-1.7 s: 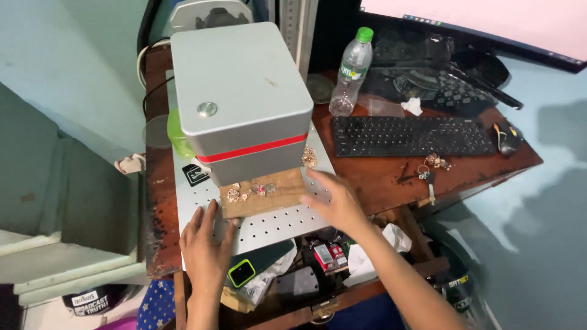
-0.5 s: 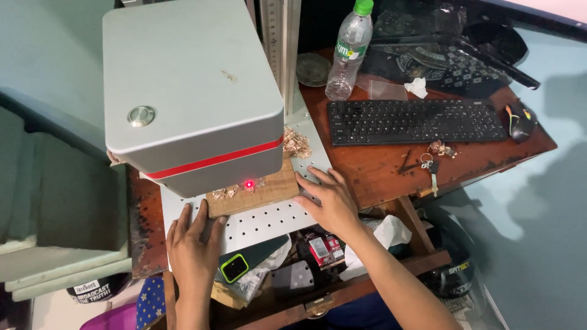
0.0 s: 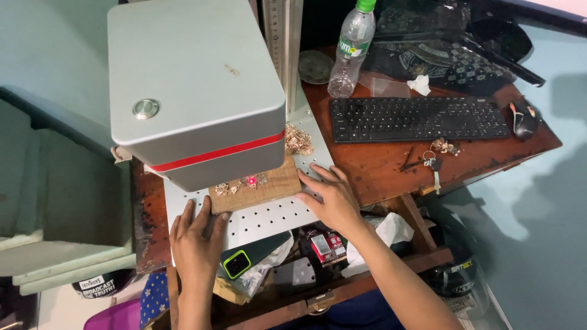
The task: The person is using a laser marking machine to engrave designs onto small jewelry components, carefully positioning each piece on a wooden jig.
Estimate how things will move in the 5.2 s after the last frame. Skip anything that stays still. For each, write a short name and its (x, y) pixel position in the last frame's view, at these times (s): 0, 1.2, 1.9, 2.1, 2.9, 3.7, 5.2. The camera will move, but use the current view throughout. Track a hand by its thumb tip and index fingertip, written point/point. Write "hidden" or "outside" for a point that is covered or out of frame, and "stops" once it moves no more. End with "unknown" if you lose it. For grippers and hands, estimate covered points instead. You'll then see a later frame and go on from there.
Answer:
small rose-gold jewelry piece: (252, 183) (252, 183) (248, 180) (274, 165) hidden hidden hidden
small rose-gold jewelry piece: hidden hidden hidden hidden (234, 186) (251, 203) (252, 197)
left hand: (226, 218)/(207, 199) (225, 218)/(204, 197) (225, 217)/(204, 196) (225, 217)/(204, 196) (224, 217)/(203, 196) (256, 220)/(250, 204) (212, 221)/(219, 206)
right hand: (298, 196)/(299, 171) (299, 199)/(301, 168) (248, 187)/(252, 177) (271, 164)/(272, 161) (237, 185)/(233, 182) (251, 208)/(249, 210) (254, 196)/(254, 198)

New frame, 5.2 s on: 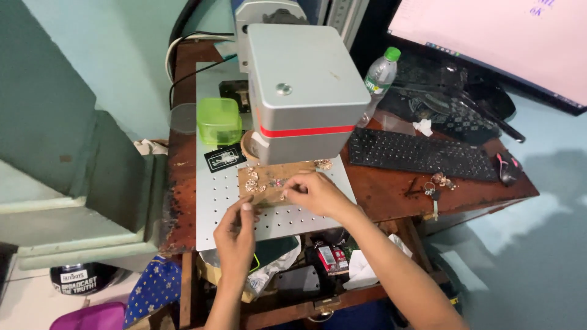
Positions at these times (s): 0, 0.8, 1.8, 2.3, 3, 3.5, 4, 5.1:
wooden jig block: (275, 184) (275, 184) (275, 184) (282, 187) (288, 185) (291, 184) (294, 182) (300, 181)
left hand: (250, 207)/(255, 197) (231, 206)/(252, 207) (259, 210)/(236, 185) stops
right hand: (285, 193)/(284, 196) (282, 187)/(281, 187) (315, 190)/(322, 166) (316, 203)/(320, 180) (318, 207)/(321, 187) (320, 207)/(322, 187) (320, 206)/(322, 186) (321, 210)/(324, 182)

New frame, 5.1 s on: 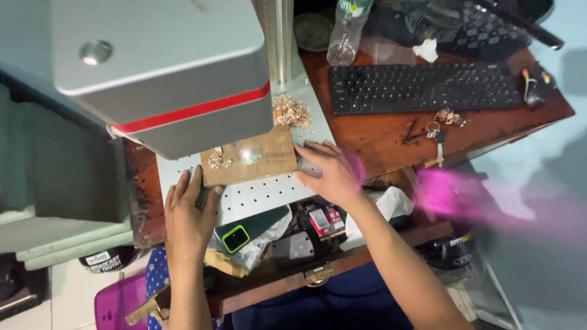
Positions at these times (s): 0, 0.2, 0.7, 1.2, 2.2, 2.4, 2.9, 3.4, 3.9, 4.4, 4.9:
small rose-gold jewelry piece: (248, 159) (248, 159) (245, 151) (269, 247) (300, 293) (299, 294) (301, 294) (301, 117) hidden hidden hidden
left hand: (221, 188)/(199, 166) (222, 189)/(201, 167) (219, 191)/(179, 161) (273, 258)/(268, 238) (295, 292)/(299, 300) (294, 292)/(300, 305) (299, 292)/(297, 307) (207, 180)/(207, 169) (210, 146)/(209, 142) (210, 147)/(214, 144) (239, 155)/(248, 155)
right hand: (298, 177)/(297, 145) (293, 180)/(300, 134) (249, 158)/(245, 153) (272, 242)/(270, 243) (299, 290)/(294, 286) (299, 289)/(294, 287) (297, 289)/(295, 285) (302, 123)/(301, 120) (264, 142)/(260, 137) (240, 163)/(236, 153) (242, 162)/(243, 156)

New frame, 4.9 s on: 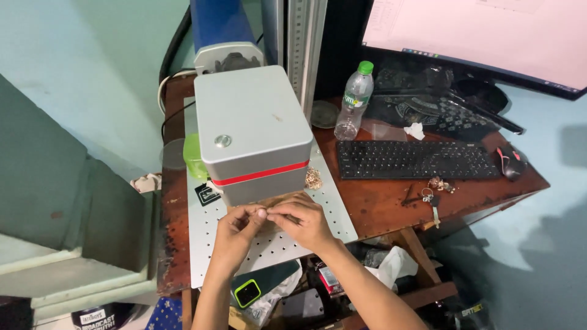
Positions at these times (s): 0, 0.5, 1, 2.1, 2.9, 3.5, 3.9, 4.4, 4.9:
small rose-gold jewelry piece: (266, 213) (268, 211) (267, 213) (263, 225) (267, 244) (270, 221) (267, 213) stops
left hand: (264, 212)/(270, 213) (269, 212)/(269, 205) (266, 212)/(263, 204) (263, 232)/(263, 225) (267, 251)/(265, 242) (221, 246)/(222, 236) (220, 248)/(216, 232) stops
right hand: (266, 218)/(268, 213) (272, 213)/(271, 209) (268, 217)/(268, 209) (268, 225)/(263, 220) (271, 246)/(268, 242) (270, 219)/(270, 222) (269, 211)/(267, 214) (270, 205)/(275, 210) (278, 204)/(284, 200)

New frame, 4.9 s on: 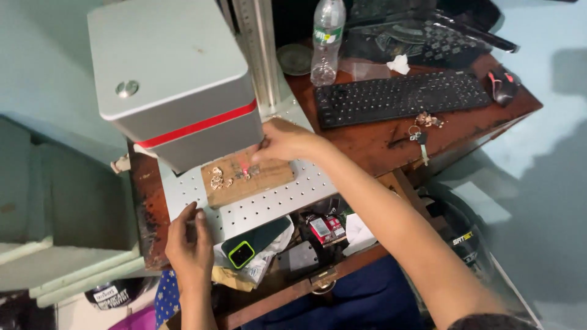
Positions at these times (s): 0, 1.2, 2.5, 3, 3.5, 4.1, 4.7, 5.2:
small rose-gold jewelry piece: hidden hidden hidden hidden hidden (227, 184) (246, 209) (256, 202)
left hand: (201, 216)/(195, 205) (223, 212)/(205, 197) (224, 210)/(205, 197) (224, 212)/(205, 197) (222, 213)/(204, 196) (222, 212)/(205, 196) (252, 216)/(244, 198) (253, 206)/(257, 208)
right hand: (254, 164)/(260, 159) (290, 185)/(288, 156) (293, 181)/(287, 156) (288, 175)/(288, 147) (251, 167)/(254, 162) (232, 181)/(229, 180) (244, 204)/(244, 205) (261, 198)/(254, 196)

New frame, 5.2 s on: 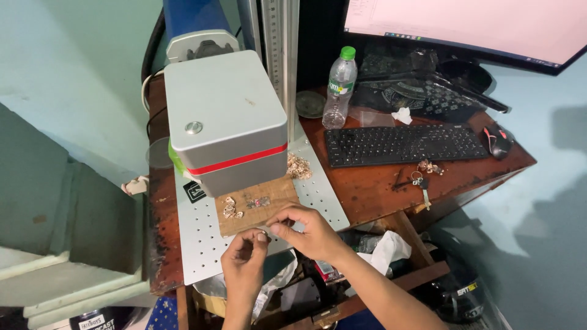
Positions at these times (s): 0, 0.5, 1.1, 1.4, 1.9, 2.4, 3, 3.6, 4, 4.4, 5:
small rose-gold jewelry piece: (266, 231) (262, 228) (258, 206) stops
left hand: (263, 234)/(266, 237) (263, 235)/(263, 228) (225, 239)/(224, 228) (229, 244)/(227, 233) (219, 241)/(221, 233) (228, 243)/(204, 221) (233, 238)/(218, 224) stops
right hand: (272, 228)/(266, 225) (265, 228)/(266, 229) (259, 203)/(259, 208) (259, 204)/(260, 207) (257, 201)/(262, 205) (292, 206)/(292, 185) (299, 217)/(300, 200) stops

